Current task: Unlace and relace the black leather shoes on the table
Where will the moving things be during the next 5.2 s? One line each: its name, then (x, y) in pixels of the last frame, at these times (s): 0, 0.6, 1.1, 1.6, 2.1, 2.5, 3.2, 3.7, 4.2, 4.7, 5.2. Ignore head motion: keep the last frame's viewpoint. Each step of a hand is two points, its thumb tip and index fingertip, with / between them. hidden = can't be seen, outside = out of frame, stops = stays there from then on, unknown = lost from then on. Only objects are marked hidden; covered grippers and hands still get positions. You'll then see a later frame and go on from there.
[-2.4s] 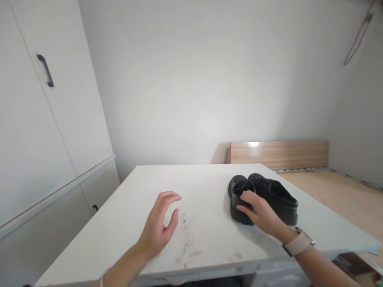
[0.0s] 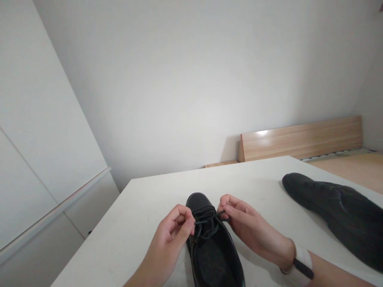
black shoelace: (206, 221) (205, 220) (206, 222) (207, 222) (208, 221) (208, 216) (213, 218) (217, 215) (217, 226) (215, 225) (214, 224)
left hand: (197, 217)/(194, 226) (193, 215)/(192, 212) (180, 217)/(182, 214) (202, 224)/(195, 228) (195, 220)/(192, 228) (182, 208)/(176, 206) (181, 212)/(177, 235) (203, 236)/(205, 216) (198, 227)/(200, 224) (204, 225)/(198, 229) (198, 222)/(194, 226)
right hand: (225, 206)/(223, 209) (227, 206)/(220, 202) (226, 201)/(221, 215) (216, 215)/(220, 220) (222, 207)/(222, 208) (229, 200)/(227, 199) (249, 185)/(243, 191) (225, 198)/(231, 215) (229, 201)/(229, 224) (224, 211)/(225, 214) (219, 220)/(227, 223)

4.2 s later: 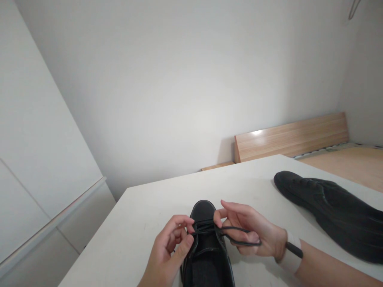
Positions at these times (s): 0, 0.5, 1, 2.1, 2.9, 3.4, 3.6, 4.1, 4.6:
black shoelace: (209, 229) (207, 228) (207, 227) (206, 222) (204, 219) (203, 218) (201, 220) (205, 219) (210, 211)
left hand: (191, 232)/(194, 228) (197, 229)/(193, 233) (191, 226)/(188, 231) (170, 210)/(174, 218) (154, 216)/(162, 192) (152, 208)/(158, 193) (138, 220)/(146, 235) (169, 207)/(169, 242) (200, 226)/(202, 224)
right hand: (220, 203)/(220, 226) (215, 213)/(218, 216) (213, 223)/(220, 225) (245, 178)/(241, 177) (225, 196)/(218, 196) (213, 220)/(216, 223) (213, 220)/(214, 224) (213, 209)/(214, 214) (221, 221)/(210, 196)

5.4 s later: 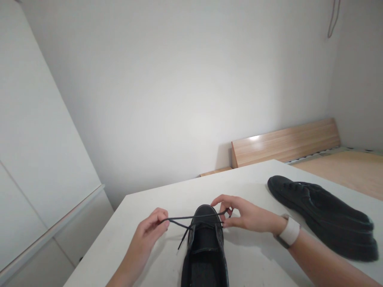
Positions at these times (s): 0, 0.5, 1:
black shoelace: (196, 217) (191, 199) (167, 218)
left hand: (171, 220)/(167, 230) (146, 203)/(142, 212) (158, 209)/(161, 204)
right hand: (222, 226)/(213, 210) (237, 181)/(237, 185) (175, 207)/(171, 204)

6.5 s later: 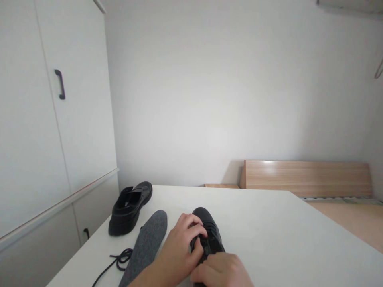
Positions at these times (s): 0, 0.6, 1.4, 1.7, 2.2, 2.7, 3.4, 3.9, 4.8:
left hand: (196, 243)/(209, 240) (202, 241)/(207, 242) (199, 229)/(198, 235) (197, 230)/(198, 236) (188, 210)/(188, 216) (198, 230)/(197, 234) (191, 215)/(185, 217) (181, 212)/(176, 230) (196, 222)/(193, 226)
right hand: (194, 267)/(201, 286) (222, 232)/(219, 238) (215, 226)/(217, 236) (221, 221)/(222, 228) (229, 212)/(228, 227) (214, 226)/(216, 233) (232, 211)/(232, 216) (229, 213)/(227, 219) (216, 222)/(218, 227)

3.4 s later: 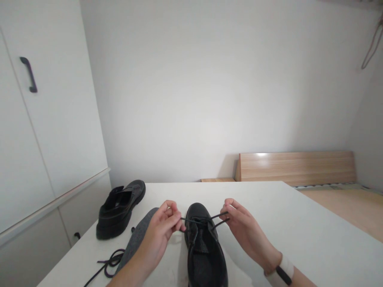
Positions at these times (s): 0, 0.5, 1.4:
left hand: (183, 212)/(178, 215) (172, 210)/(168, 229) (190, 219)/(187, 223)
right hand: (227, 205)/(227, 210) (224, 207)/(222, 214) (211, 217)/(213, 223)

